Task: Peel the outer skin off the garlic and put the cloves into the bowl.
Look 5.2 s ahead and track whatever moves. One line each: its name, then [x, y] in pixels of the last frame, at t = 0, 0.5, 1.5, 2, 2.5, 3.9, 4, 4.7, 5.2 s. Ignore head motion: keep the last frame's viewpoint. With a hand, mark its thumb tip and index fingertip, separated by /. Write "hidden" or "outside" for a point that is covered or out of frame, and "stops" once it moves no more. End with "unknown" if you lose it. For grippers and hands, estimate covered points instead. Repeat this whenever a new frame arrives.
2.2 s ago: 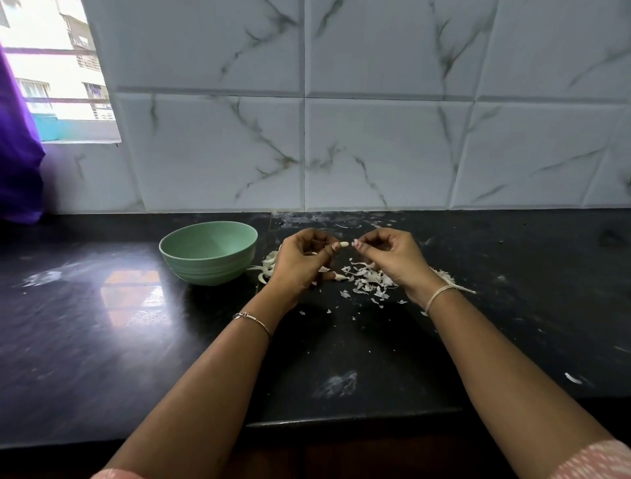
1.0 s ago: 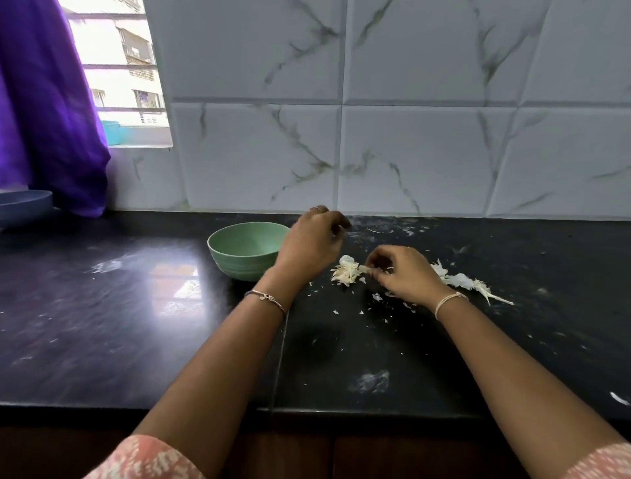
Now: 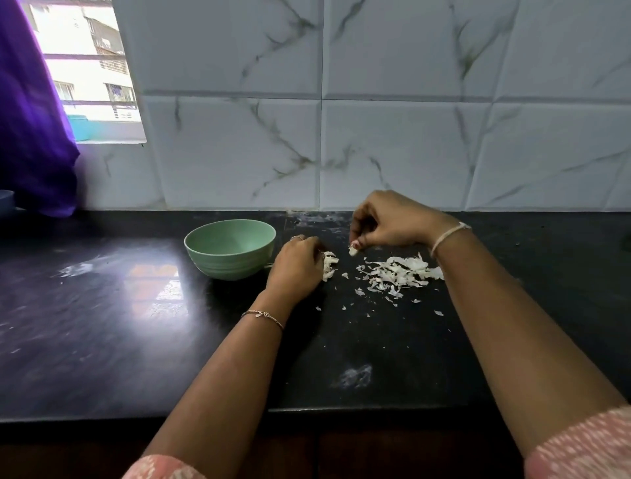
garlic clove: [353, 250] [354, 295] [351, 266] [352, 267] [353, 294] [357, 239] [357, 238] [366, 244] [368, 245]
left hand: [320, 253]/[325, 247] [322, 254]/[324, 244] [344, 275]/[346, 268] [327, 267]/[327, 267] [324, 250]/[318, 251] [360, 248]/[359, 238] [359, 247]/[357, 237] [368, 253]/[363, 247] [367, 253]/[365, 249]
right hand: [352, 250]/[350, 244] [355, 293]/[354, 292] [350, 279]/[352, 267] [358, 269]/[354, 263] [350, 286]/[350, 286] [363, 239]/[362, 238] [363, 239]/[361, 238] [383, 266]/[389, 258] [369, 246]/[370, 245]

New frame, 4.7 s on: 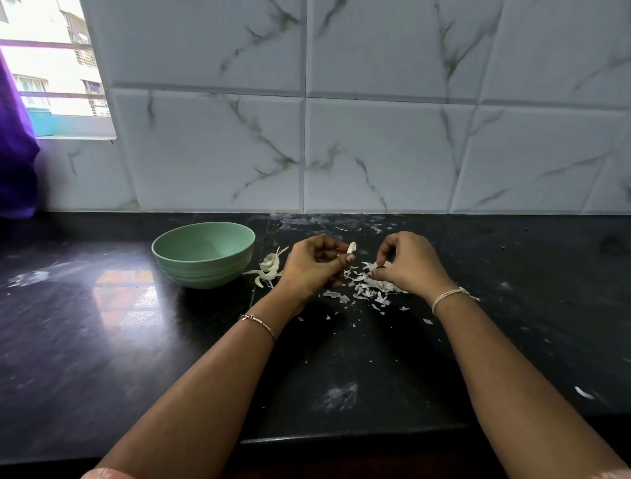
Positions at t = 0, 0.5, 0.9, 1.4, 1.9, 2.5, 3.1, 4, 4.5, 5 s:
garlic clove: [351, 248] [354, 249] [355, 249] [349, 246] [349, 247] [351, 247] [351, 251] [352, 248] [359, 247] [373, 242]
left hand: [354, 258]/[348, 251] [353, 258]/[351, 254] [350, 256]/[354, 253] [345, 250]/[353, 247] [349, 251]/[347, 249] [340, 249]/[341, 251] [340, 253]/[343, 256] [344, 246]/[347, 259] [329, 246]/[332, 256] [353, 262]/[365, 255]
right hand: [369, 272]/[375, 263] [355, 250]/[356, 249] [355, 247]/[356, 251] [367, 247]/[367, 259] [354, 243]/[353, 241] [356, 249]/[353, 242] [357, 254]/[351, 248] [360, 249]/[352, 242] [367, 246]/[356, 240] [376, 239]/[374, 233]

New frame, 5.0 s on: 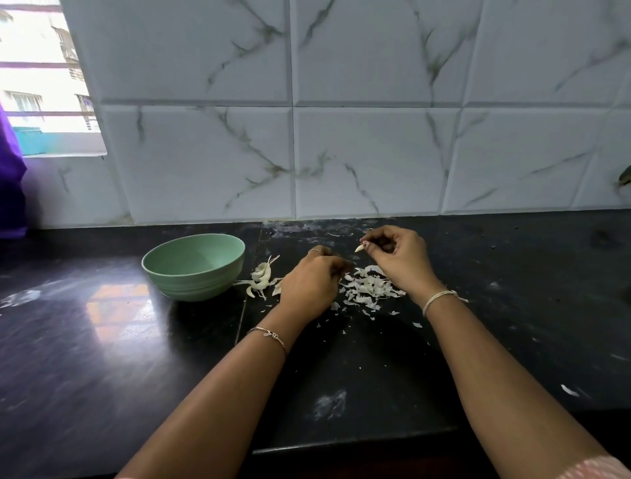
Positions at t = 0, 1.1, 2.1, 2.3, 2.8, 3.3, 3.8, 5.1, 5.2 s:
garlic clove: hidden hidden [311, 270] [311, 271] [326, 277] [327, 256] [311, 316] [291, 264] hidden
left hand: [342, 269]/[354, 262] [203, 247]/[193, 237] [306, 276]/[297, 272] [308, 281]/[300, 275] [292, 286]/[301, 278] [282, 281]/[294, 274] [273, 276]/[285, 265] [280, 280]/[280, 276] [277, 280]/[278, 276]
right hand: [364, 245]/[361, 239] [313, 271]/[311, 263] [309, 269]/[308, 267] [313, 276]/[311, 270] [330, 277]/[327, 276] [331, 260]/[328, 262] [315, 312]/[318, 312] [303, 270]/[299, 264] [296, 276]/[291, 268]

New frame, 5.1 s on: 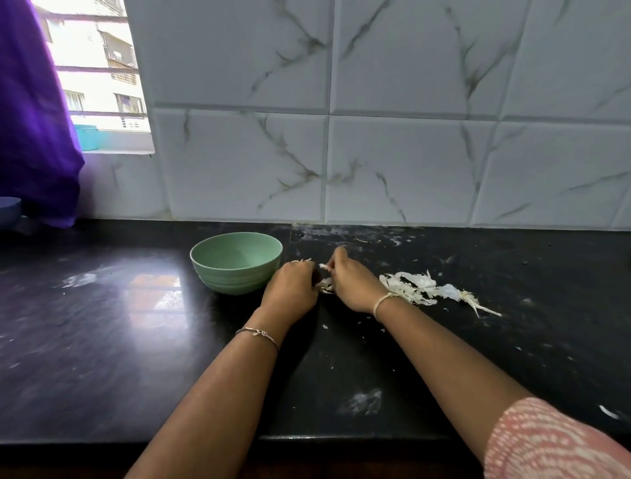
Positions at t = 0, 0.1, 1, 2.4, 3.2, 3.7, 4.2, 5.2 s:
garlic clove: [324, 267] hidden hidden [342, 286] [355, 303] [357, 302] [356, 308] [354, 262]
left hand: [314, 281]/[314, 277] [311, 281]/[312, 277] [324, 287]/[330, 284] [313, 256]/[316, 238] [335, 266]/[337, 260] [358, 305]/[344, 293] [342, 294]/[344, 289] [351, 268]/[353, 260]
right hand: [336, 273]/[332, 267] [328, 279]/[324, 271] [333, 275]/[331, 266] [341, 284]/[342, 280] [356, 277]/[362, 273] [367, 282]/[364, 274] [357, 302]/[355, 298] [355, 264]/[355, 271]

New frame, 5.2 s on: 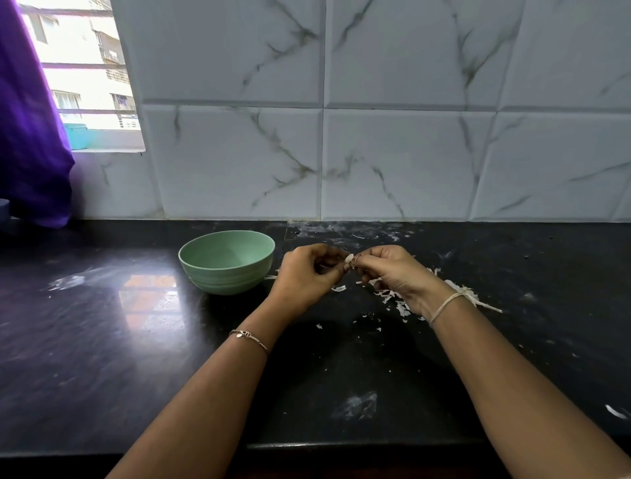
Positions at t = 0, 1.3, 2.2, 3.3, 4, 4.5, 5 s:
garlic clove: [349, 259] [339, 260] [331, 259] [343, 258] [335, 253] [341, 258] [340, 267]
left hand: [346, 265]/[347, 257] [334, 254]/[334, 254] [332, 260]/[343, 246] [341, 265]/[338, 260] [327, 250]/[328, 250] [335, 256]/[331, 263] [329, 263]/[333, 261]
right hand: [350, 261]/[350, 267] [344, 259]/[342, 261] [352, 271]/[361, 263] [350, 253]/[345, 253] [339, 254]/[335, 241] [345, 255]/[343, 252] [351, 265]/[342, 259]

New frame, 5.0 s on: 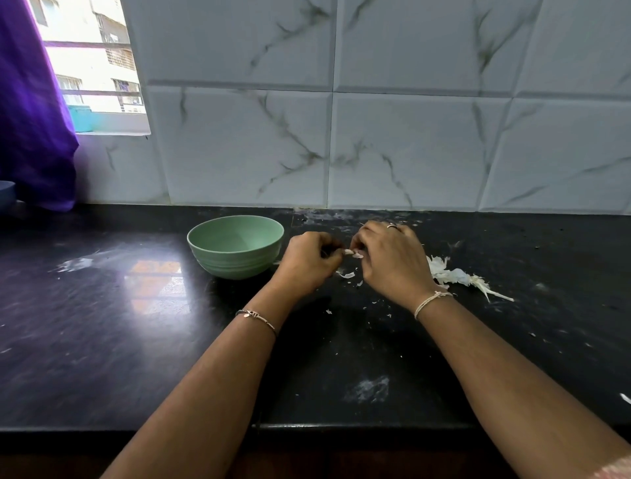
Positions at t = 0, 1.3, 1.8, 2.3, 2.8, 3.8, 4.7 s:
garlic clove: [350, 253] [346, 243] [347, 245] [347, 242] [340, 236] [341, 246] [340, 245]
left hand: [339, 249]/[343, 248] [340, 252]/[344, 240] [340, 246]/[345, 242] [345, 243]/[347, 236] [341, 239]/[345, 232] [339, 243]/[344, 240] [340, 243]/[344, 238]
right hand: [362, 251]/[353, 245] [365, 259]/[371, 254] [350, 244]/[350, 246] [353, 242]/[352, 241] [357, 250]/[365, 253] [346, 250]/[344, 247] [346, 252]/[345, 248]

